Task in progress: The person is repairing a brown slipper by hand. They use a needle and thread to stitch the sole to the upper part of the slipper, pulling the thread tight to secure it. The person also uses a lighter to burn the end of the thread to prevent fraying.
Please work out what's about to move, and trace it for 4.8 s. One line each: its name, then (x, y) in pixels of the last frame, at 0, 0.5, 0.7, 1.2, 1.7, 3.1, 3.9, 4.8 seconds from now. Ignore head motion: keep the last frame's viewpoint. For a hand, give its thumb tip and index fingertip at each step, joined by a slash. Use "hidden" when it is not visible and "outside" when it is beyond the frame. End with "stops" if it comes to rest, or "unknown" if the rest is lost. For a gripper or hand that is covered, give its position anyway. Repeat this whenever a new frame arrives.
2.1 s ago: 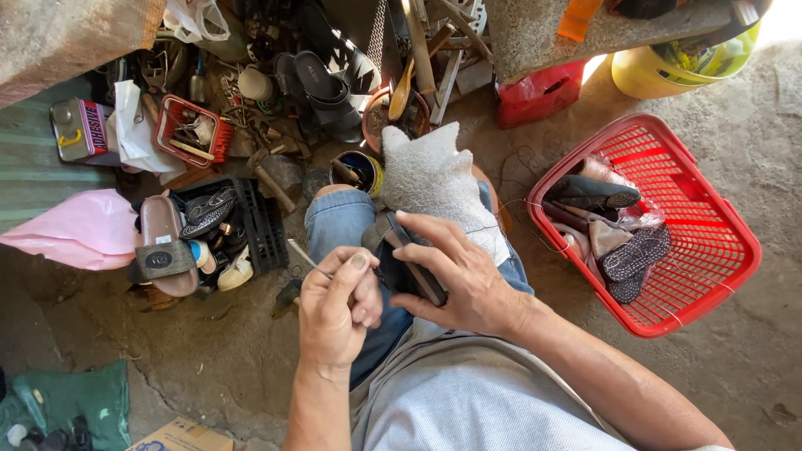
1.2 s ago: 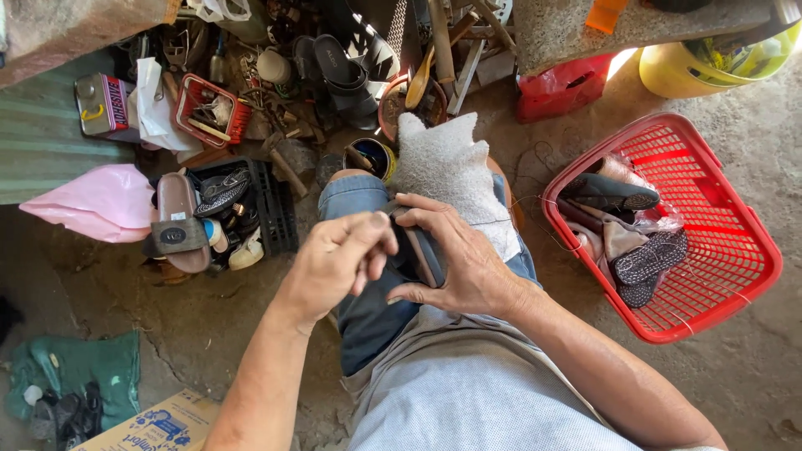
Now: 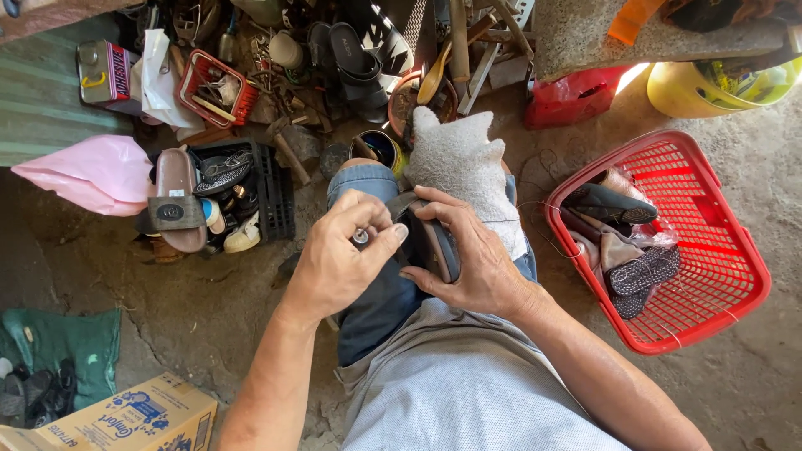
brown slipper: (426, 236) (427, 236) (426, 237) (420, 242) (419, 243) (412, 243) (413, 245) (393, 234)
stitching awl needle: (362, 236) (365, 232) (374, 248) (410, 259) (414, 261) (409, 261) (419, 263) (399, 241)
thin dark thread: (501, 222) (376, 180) (498, 214) stops
left hand: (401, 230)/(393, 237) (387, 227)/(389, 210) (391, 248)/(406, 236) (393, 265)/(405, 235) (396, 264)/(396, 269) (392, 264)/(402, 242) (398, 270)/(402, 242) (383, 233)/(373, 246)
right hand: (407, 269)/(420, 210) (409, 268)/(420, 209) (408, 271)/(419, 212) (407, 275)/(412, 223) (414, 275)/(415, 223) (411, 286)/(407, 217) (415, 289)/(404, 219) (389, 276)/(406, 214)

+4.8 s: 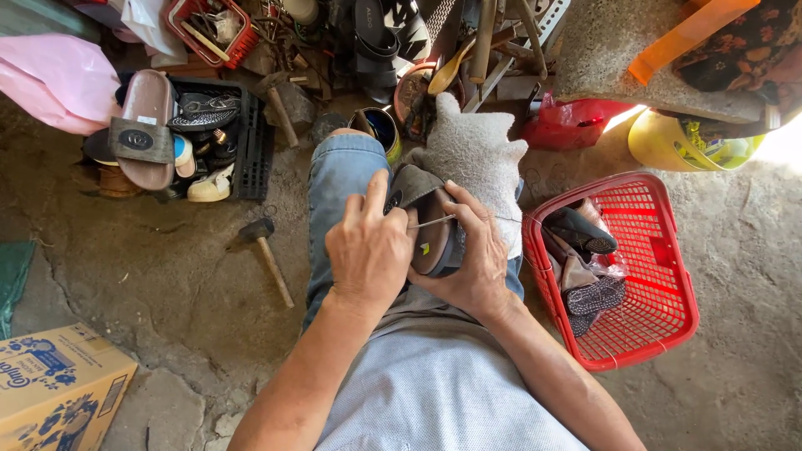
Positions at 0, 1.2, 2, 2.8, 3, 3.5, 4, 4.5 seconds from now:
brown slipper: (424, 215) (419, 217) (424, 217) (428, 219) (419, 211) (435, 195) (440, 188) (459, 185)
stitching awl needle: (422, 224) (392, 235) (378, 254) (394, 238) (380, 234) (343, 186) (431, 182) (483, 145)
thin dark thread: (508, 219) (508, 219) (472, 208) (495, 224) (503, 242) (509, 238) (515, 233) (521, 229)
left hand: (408, 213)/(393, 223) (395, 235)/(401, 236) (405, 233)/(417, 229) (412, 232)/(420, 230) (400, 226)/(409, 222) (371, 203)/(358, 173) (395, 211)/(411, 181) (453, 153)/(453, 145)
right hand: (404, 257)/(447, 198) (446, 281)/(443, 199) (473, 209)/(462, 204) (611, 227)/(589, 231) (525, 266)/(518, 240) (478, 210)/(472, 252) (511, 210)/(480, 238) (499, 206)/(484, 240)

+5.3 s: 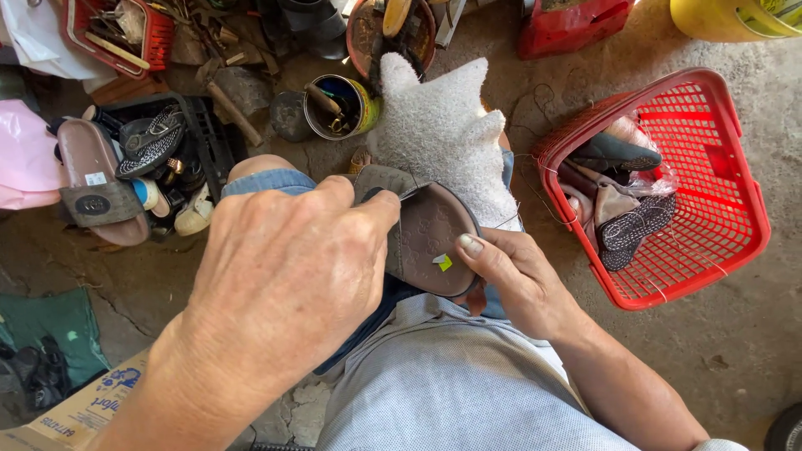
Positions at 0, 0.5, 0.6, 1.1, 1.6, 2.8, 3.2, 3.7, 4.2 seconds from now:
brown slipper: (407, 229) (406, 228) (408, 229) (420, 252) (428, 244) (404, 280) (394, 272) (391, 268) (381, 279)
stitching awl needle: (406, 195) (408, 200) (410, 202) (377, 272) (379, 252) (366, 265) (355, 257) (350, 256) (296, 292)
thin dark thread: (504, 219) (504, 219) (504, 219) (504, 219) (504, 219) (522, 290) (501, 223) (400, 231) (378, 244)
left hand: (372, 213)/(360, 225) (368, 237)/(364, 239) (366, 247)/(365, 243) (357, 313)/(371, 279) (361, 280)/(376, 257) (362, 280)/(362, 267) (364, 272)/(351, 265) (368, 266)/(348, 265) (326, 298)/(275, 323)
right hand: (471, 243)/(456, 274) (470, 245)/(453, 256) (455, 251)/(439, 230) (435, 308)/(446, 247) (447, 296)/(454, 244) (565, 214)/(580, 205) (434, 304)/(436, 295) (413, 252)/(410, 244) (429, 267)/(407, 244)

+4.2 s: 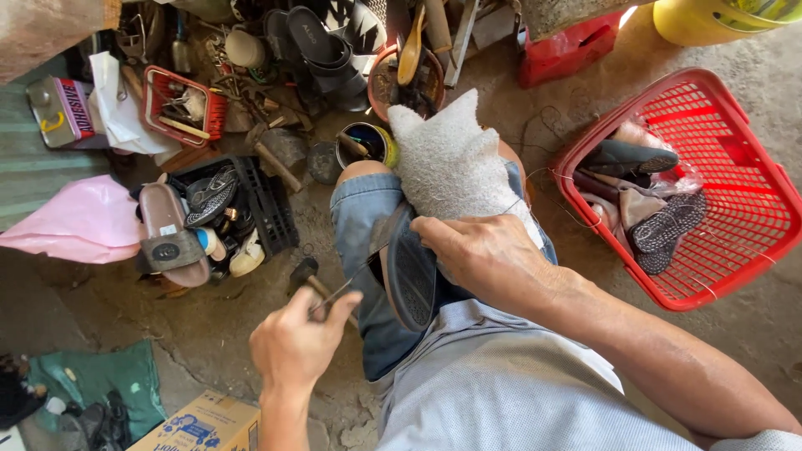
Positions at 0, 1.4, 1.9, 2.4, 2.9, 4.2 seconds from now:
brown slipper: (405, 266) (377, 275) (406, 256) (395, 254) stops
stitching awl needle: (332, 296) (335, 289) (353, 277) (361, 305) (337, 285) (384, 292)
thin dark thread: (401, 244) (381, 250) (397, 240) (398, 259) (380, 260) (399, 259)
left hand: (359, 298)/(315, 326) (354, 281)/(349, 259) (373, 262)/(376, 246) (386, 304)/(396, 301) (360, 276)/(368, 270) (393, 293)/(387, 292)
right hand: (446, 253)/(424, 231) (403, 329)/(394, 243) (437, 292)/(429, 225) (426, 298)/(421, 232) (426, 294)/(424, 241) (433, 295)/(425, 239)

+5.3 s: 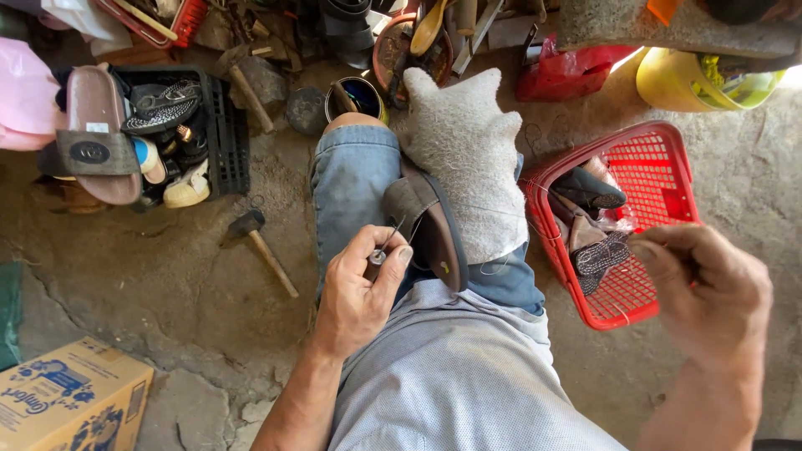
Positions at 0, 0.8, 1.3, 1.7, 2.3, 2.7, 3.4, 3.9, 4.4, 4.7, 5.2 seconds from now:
brown slipper: (427, 225) (417, 229) (434, 228) (424, 226) (449, 215) (439, 203) (462, 216) (469, 216) (472, 217) (478, 230) (447, 240)
stitching awl needle: (382, 251) (391, 248) (386, 247) (386, 251) (412, 226) (447, 204) (465, 217) (459, 223) (439, 224) (424, 224) (411, 227)
thin dark thread: (514, 223) (504, 262) (432, 216) (430, 222) hidden hidden (523, 228) (523, 228) (523, 228) (523, 228) (511, 166)
left hand: (405, 254)/(404, 251) (411, 247)/(412, 250) (408, 249)/(409, 251) (407, 248)/(410, 252) (436, 224)/(437, 224) (416, 251)/(429, 201) (427, 267)/(453, 225) (419, 273)/(449, 227) (404, 252)/(444, 226) (411, 250)/(424, 226) (420, 239)/(413, 225)
right hand: (640, 251)/(647, 239) (477, 288)/(492, 259) (464, 218)/(463, 210) (432, 298)/(458, 187) (475, 245)/(504, 274) (518, 212)/(500, 254) (502, 242)/(513, 274) (494, 247)/(500, 231) (491, 258)/(497, 219) (467, 284)/(489, 240) (499, 222)/(495, 183)

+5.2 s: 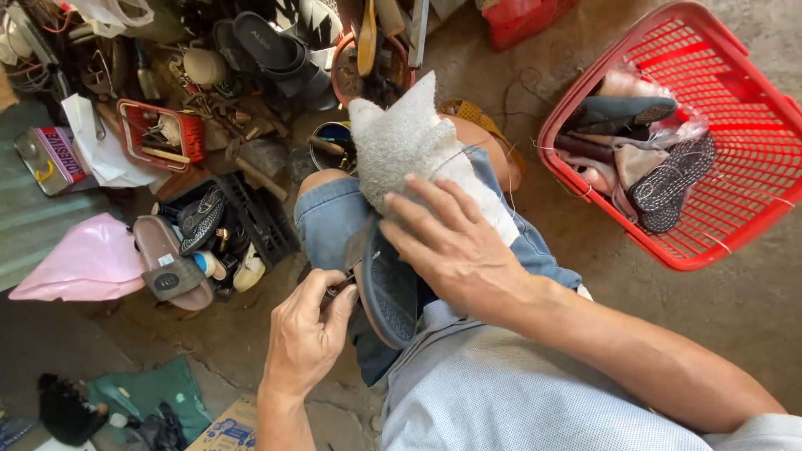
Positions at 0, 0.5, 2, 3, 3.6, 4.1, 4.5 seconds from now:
brown slipper: (382, 282) (361, 277) (349, 288) (352, 276) (351, 281) (351, 277) (348, 288)
stitching awl needle: (341, 286) (338, 277) (328, 315) (343, 316) (359, 318) (359, 318) (357, 302)
thin dark thread: (457, 157) (472, 190) (388, 244) (385, 239) (388, 238) (384, 231) (385, 221)
left hand: (354, 293)/(343, 283) (346, 282)/(336, 291) (342, 309)/(323, 295) (361, 300)/(335, 293) (351, 310)/(359, 329) (335, 301)/(342, 326) (331, 286)/(327, 285)
right hand: (410, 256)/(388, 223) (379, 262)/(356, 255) (393, 348)/(359, 261) (382, 336)/(372, 251) (384, 342)/(404, 311) (382, 323)/(397, 317) (360, 328)/(372, 323)

